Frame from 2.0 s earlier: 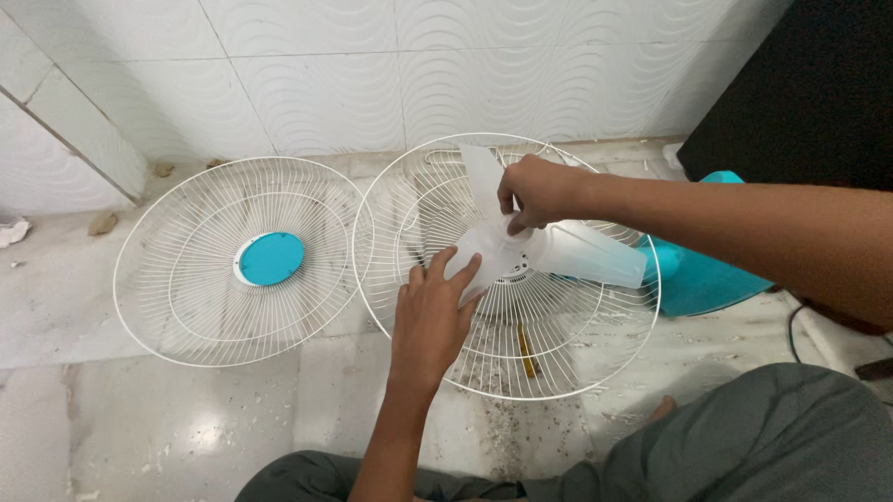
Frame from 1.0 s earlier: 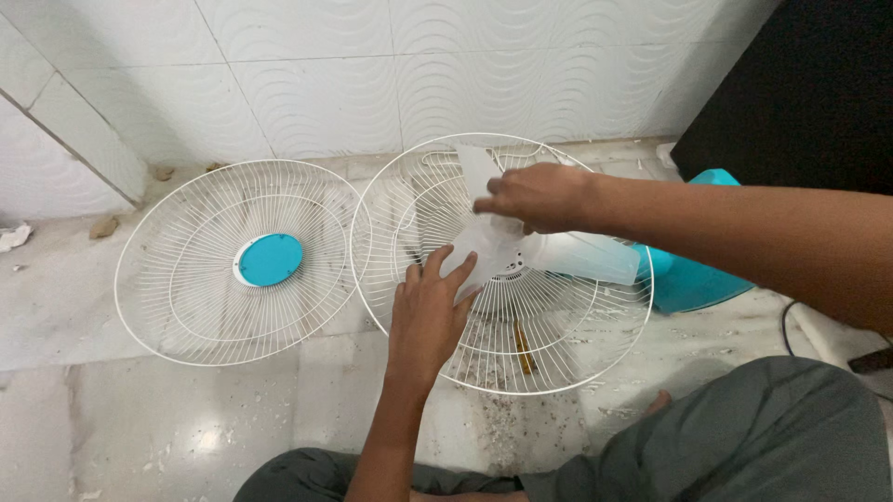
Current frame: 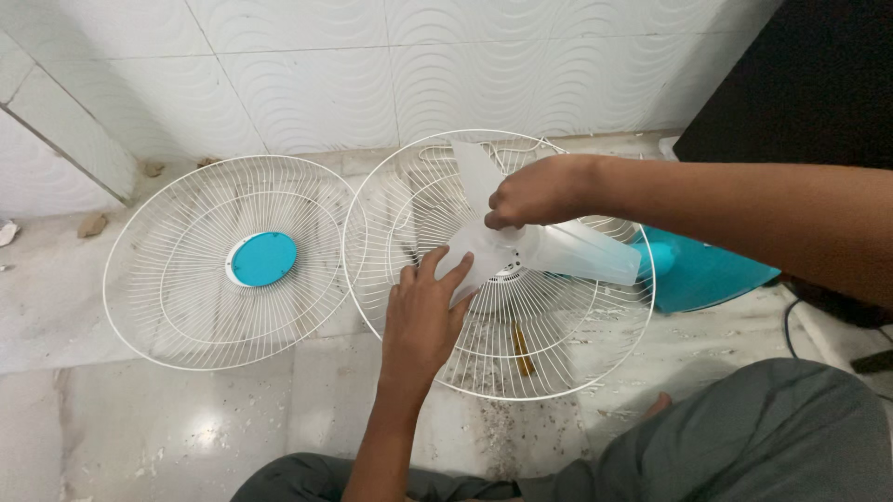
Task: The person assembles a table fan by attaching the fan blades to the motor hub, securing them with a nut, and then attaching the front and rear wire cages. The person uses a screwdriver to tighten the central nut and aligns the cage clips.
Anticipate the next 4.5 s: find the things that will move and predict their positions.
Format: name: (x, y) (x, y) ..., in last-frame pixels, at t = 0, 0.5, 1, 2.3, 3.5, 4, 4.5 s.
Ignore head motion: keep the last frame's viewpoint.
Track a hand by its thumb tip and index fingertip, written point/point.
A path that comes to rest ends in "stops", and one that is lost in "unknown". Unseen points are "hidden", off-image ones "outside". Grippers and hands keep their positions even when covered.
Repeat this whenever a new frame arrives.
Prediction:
left hand: (473, 296)/(469, 257) (475, 298)/(471, 261) (473, 298)/(469, 258) (473, 299)/(471, 258) (475, 299)/(471, 260) (472, 301)/(470, 259) (488, 311)/(475, 264)
right hand: (519, 220)/(507, 216) (505, 232)/(521, 205) (515, 234)/(511, 220) (515, 234)/(529, 219) (502, 236)/(520, 220) (513, 237)/(514, 224) (493, 247)/(511, 216)

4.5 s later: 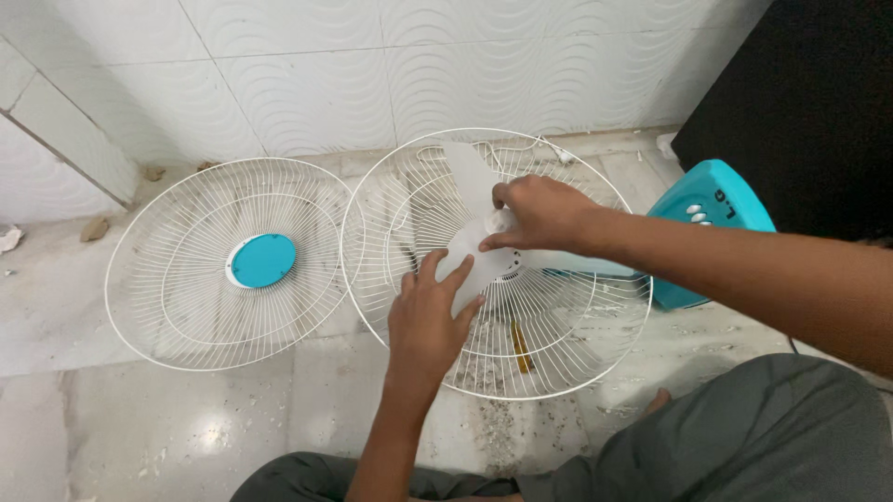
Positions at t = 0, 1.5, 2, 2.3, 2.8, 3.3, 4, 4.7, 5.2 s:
left hand: (481, 304)/(468, 258) (474, 320)/(463, 255) (557, 329)/(498, 273) (527, 333)/(497, 270) (452, 309)/(468, 251) (473, 323)/(474, 255) (547, 327)/(504, 273) (532, 341)/(503, 279) (458, 323)/(474, 260)
right hand: (486, 241)/(504, 210) (491, 219)/(520, 222) (490, 208)/(514, 222) (494, 208)/(524, 216) (496, 211)/(525, 216) (498, 212)/(524, 215) (495, 206)/(528, 217) (498, 214)/(528, 219) (497, 207)/(527, 217)

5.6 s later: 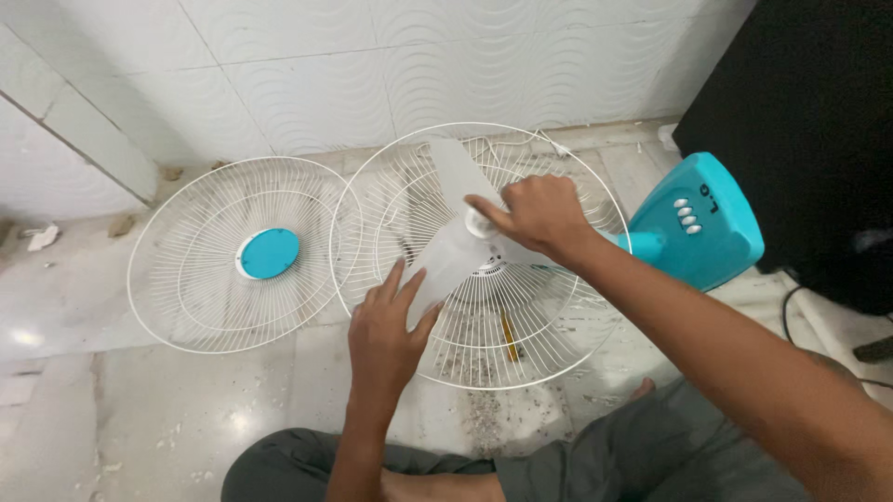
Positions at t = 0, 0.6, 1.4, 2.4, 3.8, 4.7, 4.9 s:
left hand: (439, 308)/(421, 271) (405, 320)/(365, 290) (407, 329)/(361, 294) (393, 328)/(350, 295) (278, 324)/(298, 332) (315, 309)/(333, 316) (348, 307)/(362, 303)
right hand: (471, 203)/(521, 221) (616, 262)/(616, 266) (607, 276)/(631, 248) (677, 240)/(653, 264) (642, 265)/(626, 280) (630, 277)/(603, 267) (602, 289)/(622, 244)

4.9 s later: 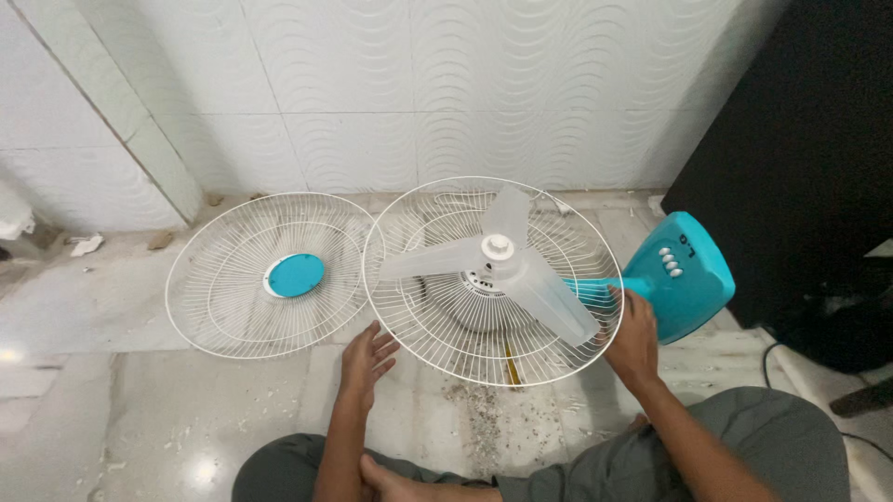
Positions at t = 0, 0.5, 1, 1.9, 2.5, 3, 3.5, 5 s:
teal table fan with rear cage: (541, 284) (544, 290) (560, 258) (607, 231) (604, 238) stops
white wire front grille: (276, 275) (276, 275) (276, 275) (276, 275) (276, 275) (278, 274) (287, 258) (431, 312)
yellow screwdriver: (512, 365) (512, 365) (512, 365) (512, 365) (512, 365) (512, 365) (512, 365) (581, 347)
left hand: (370, 326)/(379, 326) (385, 316)/(406, 318) (450, 287)/(422, 277) (500, 236)/(481, 234) (361, 321)/(341, 301) (326, 341)/(331, 320) (329, 335)/(341, 321) (351, 317)/(331, 306)
right hand: (596, 329)/(614, 290) (597, 314)/(611, 280) (610, 295)/(624, 268) (637, 284)/(659, 263) (587, 329)/(613, 302) (509, 365)/(517, 350) (507, 365)/(513, 350) (573, 356)/(569, 364)

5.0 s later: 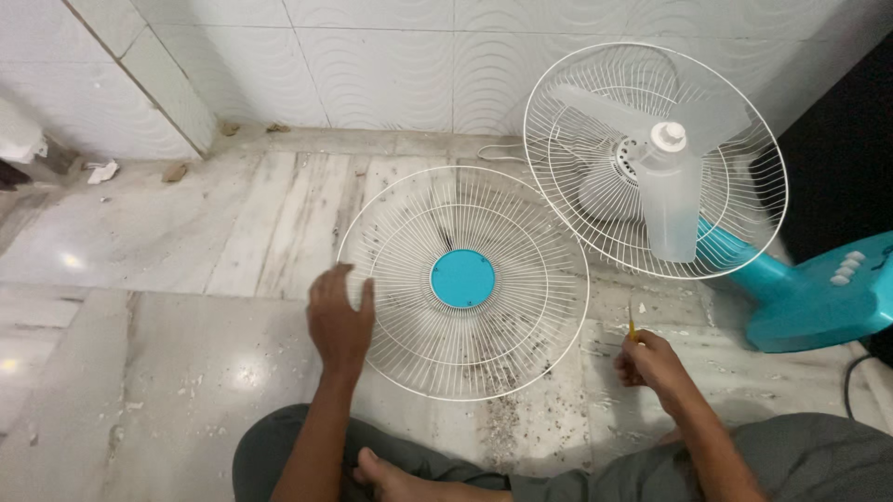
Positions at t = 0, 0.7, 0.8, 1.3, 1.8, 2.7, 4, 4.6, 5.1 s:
white wire front grille: (462, 282) (461, 283) (459, 284) (460, 282) (452, 289) (468, 292) (481, 294) stops
round teal grille cap: (462, 278) (455, 278) (465, 276) (563, 284) (620, 309) (501, 287) (501, 287) (472, 287) (470, 294)
yellow screwdriver: (633, 332) (494, 270) (499, 268) (628, 298) (665, 330) (613, 308) (589, 315) (479, 292) (483, 299)
left hand: (370, 281)/(349, 267) (344, 279)/(351, 284) (339, 280)/(351, 283) (332, 285)/(349, 290) (328, 287)/(347, 295) (342, 290)/(359, 296) (356, 285)/(371, 288) (354, 279)/(369, 281) (354, 279)/(369, 280)
right hand: (623, 341)/(617, 348) (486, 281)/(506, 283) (495, 276)/(509, 278) (602, 286)/(599, 287) (638, 323)/(632, 327) (614, 304)/(582, 318) (579, 311)/(590, 327) (474, 311)/(479, 296) (487, 315)/(479, 297)

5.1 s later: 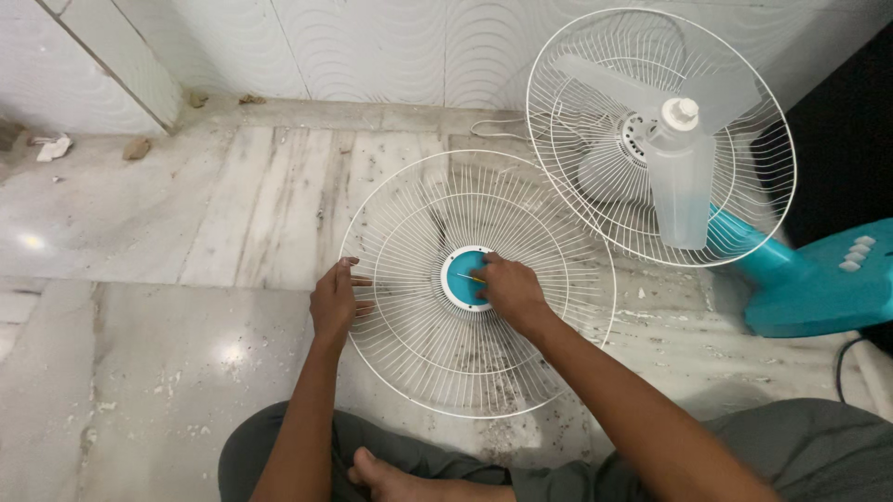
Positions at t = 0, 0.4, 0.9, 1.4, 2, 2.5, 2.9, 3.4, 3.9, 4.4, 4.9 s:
yellow screwdriver: (477, 280) (476, 280) (477, 279) (478, 277) (521, 284) (553, 301) (551, 302) (548, 298) (532, 300) (512, 293) (530, 268)
small metal screw: hidden hidden (319, 213) (319, 213) (319, 213) (319, 213) (314, 214) (295, 222) (459, 268) (479, 280) (463, 270)
left hand: (342, 262)/(358, 262) (343, 262)/(358, 265) (343, 261)/(360, 263) (351, 253)/(353, 266) (323, 247)/(315, 244) (324, 218)/(308, 206) (314, 214)/(311, 218) (301, 219)/(297, 221) (461, 273)/(458, 266) (476, 280)/(478, 277) (463, 277)/(461, 264)
right hand: (483, 298)/(474, 279) (482, 295)/(472, 278) (483, 294)/(475, 279) (483, 296)/(474, 276) (504, 294)/(509, 281) (526, 298)/(527, 286) (521, 300)/(523, 290) (520, 295)/(525, 288) (502, 295)/(501, 280) (483, 289)/(485, 275) (518, 270)/(522, 264)

